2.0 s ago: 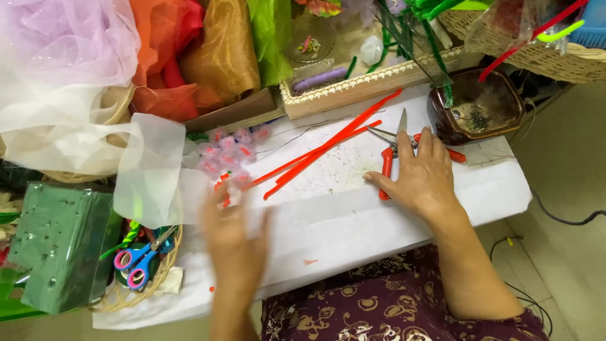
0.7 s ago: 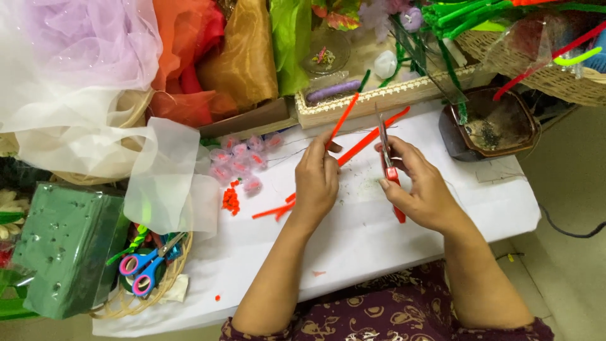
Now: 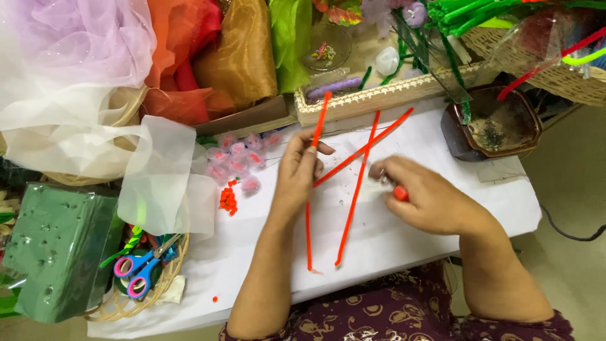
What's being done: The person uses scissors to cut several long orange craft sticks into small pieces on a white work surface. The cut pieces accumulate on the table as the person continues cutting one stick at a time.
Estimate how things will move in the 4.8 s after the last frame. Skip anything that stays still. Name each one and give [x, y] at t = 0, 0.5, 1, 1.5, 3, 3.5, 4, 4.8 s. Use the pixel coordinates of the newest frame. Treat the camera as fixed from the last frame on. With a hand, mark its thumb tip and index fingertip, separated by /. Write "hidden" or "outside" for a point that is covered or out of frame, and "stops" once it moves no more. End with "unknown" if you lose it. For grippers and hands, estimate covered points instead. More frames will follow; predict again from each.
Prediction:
red-handled scissors: [391, 186] [351, 200] [343, 184] [364, 167] [384, 161] [381, 147] [375, 146] [374, 155]
orange pipe cleaner: [311, 180] [261, 169] [272, 184] [313, 192] [323, 197] [308, 206] [314, 192] [319, 198]
orange pipe cleaner: [358, 189] [345, 176] [338, 169] [344, 164] [337, 160] stops
left hand: [312, 152]/[321, 133] [254, 141]/[252, 118] [268, 149]/[268, 122] [318, 160]/[321, 137] [338, 154]/[351, 151] [336, 167]/[335, 175] [325, 163]/[338, 139] [334, 168]/[350, 150]
right hand: [386, 196]/[376, 179] [359, 218]/[347, 204] [359, 197]/[349, 185] [369, 187]/[363, 166] [382, 183]/[389, 153] [381, 175]/[380, 143] [376, 179]/[379, 144] [379, 184]/[381, 152]

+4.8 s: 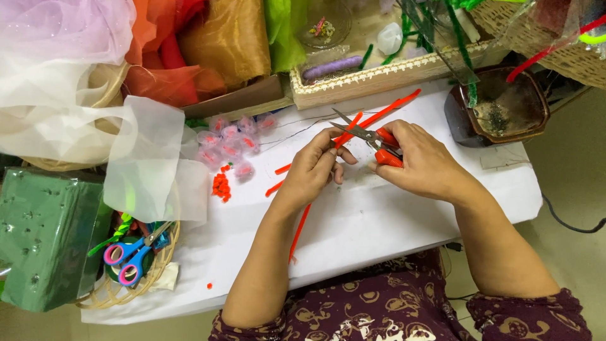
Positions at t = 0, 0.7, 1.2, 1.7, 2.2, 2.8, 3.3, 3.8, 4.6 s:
red-handled scissors: [373, 140] [373, 144] [364, 145] [365, 144] [363, 143] [361, 143] [360, 145] [357, 143] [359, 135]
orange pipe cleaner: [315, 185] [321, 178] [326, 160] [329, 159] [328, 158] [327, 158] [329, 159] [330, 164] [320, 194]
left hand: [331, 153]/[348, 134] [338, 143]/[350, 140] [335, 140]/[342, 142] [341, 143]/[347, 142] [340, 141]/[345, 140] [339, 142]/[343, 140] [337, 143]/[342, 142] [335, 142]/[342, 140] [323, 139]/[329, 135]
right hand: [378, 171]/[381, 137] [380, 171]/[380, 145] [377, 173]/[373, 145] [382, 169]/[374, 138] [371, 171]/[370, 139] [369, 170]/[371, 145] [373, 171]/[373, 149] [372, 167]/[374, 147] [365, 163]/[367, 134]

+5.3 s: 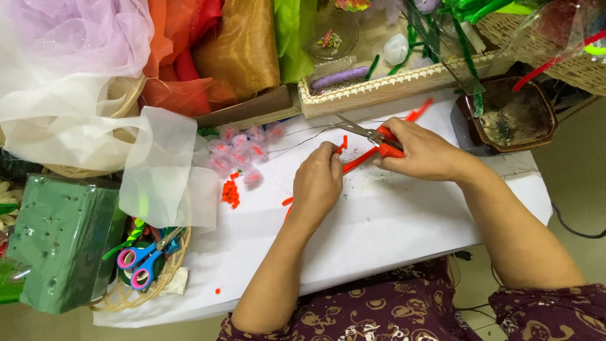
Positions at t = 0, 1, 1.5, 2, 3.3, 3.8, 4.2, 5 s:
red-handled scissors: [375, 137] [376, 145] [362, 150] [365, 153] [368, 155] [364, 156] [358, 151] [374, 152]
orange pipe cleaner: [317, 180] [315, 197] [317, 198] [318, 200] [324, 201] [325, 205] [317, 212] [316, 193]
orange pipe cleaner: [360, 158] [377, 166] stops
orange pipe cleaner: [353, 166] [377, 174] stops
left hand: [335, 157]/[338, 154] [326, 143]/[333, 141] [332, 148]/[337, 145] [337, 150]/[344, 147] [342, 152]/[347, 149] [340, 153]/[345, 151] [327, 150]/[334, 145] [318, 144]/[325, 135]
right hand: [382, 166]/[381, 137] [381, 175]/[384, 145] [371, 178]/[371, 149] [371, 177]/[372, 155] [374, 179]/[377, 161] [371, 179]/[377, 164] [367, 176]/[374, 163] [377, 179]/[376, 154]

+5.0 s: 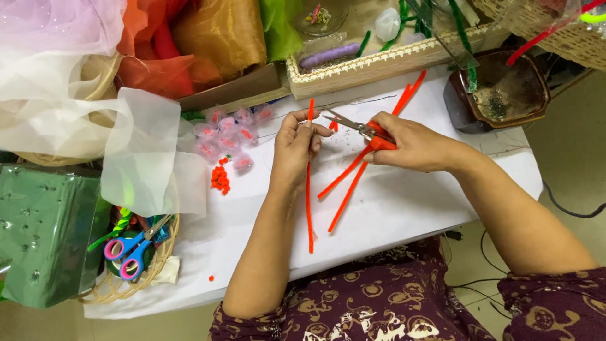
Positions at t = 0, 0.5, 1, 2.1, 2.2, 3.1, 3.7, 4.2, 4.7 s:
red-handled scissors: [366, 132] [362, 130] [356, 127] [353, 130] [353, 129] [361, 116] [350, 106] [337, 121] [347, 118]
orange pipe cleaner: [309, 176] [314, 175] [314, 179] [316, 180] [316, 181] [308, 172] [301, 181] [299, 187] [299, 174]
left hand: [309, 125]/[316, 115] [320, 124]/[325, 117] [324, 126]/[328, 118] [328, 129]/[332, 122] [328, 129]/[331, 122] [306, 119]/[309, 110] [306, 124]/[316, 123] [310, 126]/[318, 122] [300, 120]/[310, 118]
right hand: [371, 159]/[369, 134] [370, 159]/[372, 132] [369, 157]/[369, 131] [365, 155]/[370, 140] [365, 154]/[369, 140] [361, 146]/[358, 117] [357, 131]/[363, 106] [350, 149]/[348, 121] [360, 149]/[356, 115]

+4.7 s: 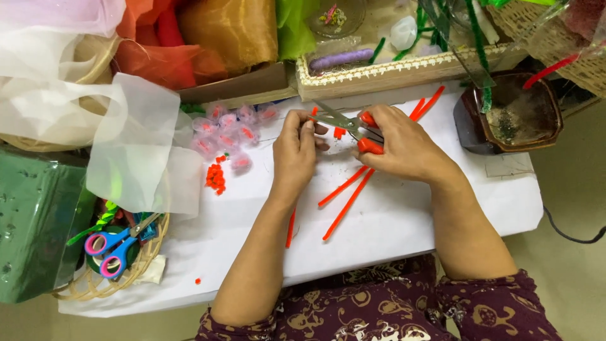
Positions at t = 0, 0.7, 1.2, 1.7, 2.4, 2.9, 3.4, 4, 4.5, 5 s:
red-handled scissors: [354, 127] [346, 135] [357, 129] [374, 121] [378, 119] [380, 115] [362, 136] [367, 128] [369, 121] [365, 131]
orange pipe cleaner: [299, 180] [299, 176] [296, 177] [300, 186] [302, 199] [310, 173] [284, 186] [292, 159] [301, 160] [312, 168]
left hand: [306, 125]/[316, 123] [308, 126]/[314, 118] [307, 123]/[309, 116] [337, 139]/[335, 134] [368, 173]/[365, 167] [332, 141]/[333, 132] [339, 143]/[333, 138] [303, 125]/[309, 111] [311, 124]/[322, 114] [331, 132]/[345, 126]
right hand: [365, 160]/[364, 125] [359, 164]/[355, 128] [362, 159]/[366, 129] [381, 151]/[383, 118] [384, 146]/[391, 117] [384, 146]/[390, 114] [372, 162]/[366, 129] [365, 162]/[366, 125] [369, 157]/[374, 121] [371, 161]/[372, 130]

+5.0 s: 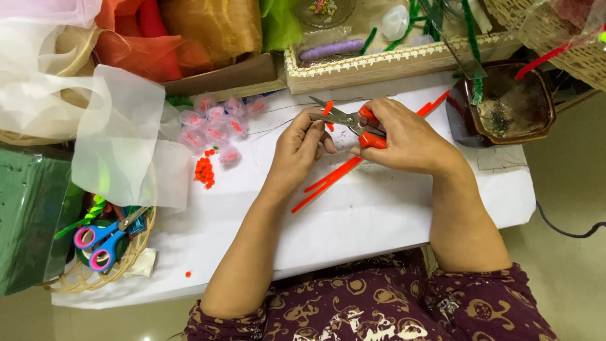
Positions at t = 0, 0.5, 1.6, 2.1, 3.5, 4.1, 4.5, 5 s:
red-handled scissors: [355, 123] [352, 124] [347, 127] [347, 128] [346, 130] stops
orange pipe cleaner: [301, 161] [303, 161] [304, 170] [305, 172] [306, 177] [308, 178] stops
left hand: [320, 124]/[334, 118] [322, 129]/[333, 123] [320, 130]/[331, 126] [319, 129]/[331, 123] [320, 128]/[329, 124] [321, 129]/[330, 125] [320, 128]/[329, 123] [323, 132]/[332, 131]
right hand: [361, 154]/[362, 122] [358, 156]/[359, 124] [353, 156]/[357, 131] [354, 156]/[357, 130] [350, 157]/[357, 137] [353, 159]/[360, 135] [352, 158]/[361, 133] [356, 161]/[366, 139]

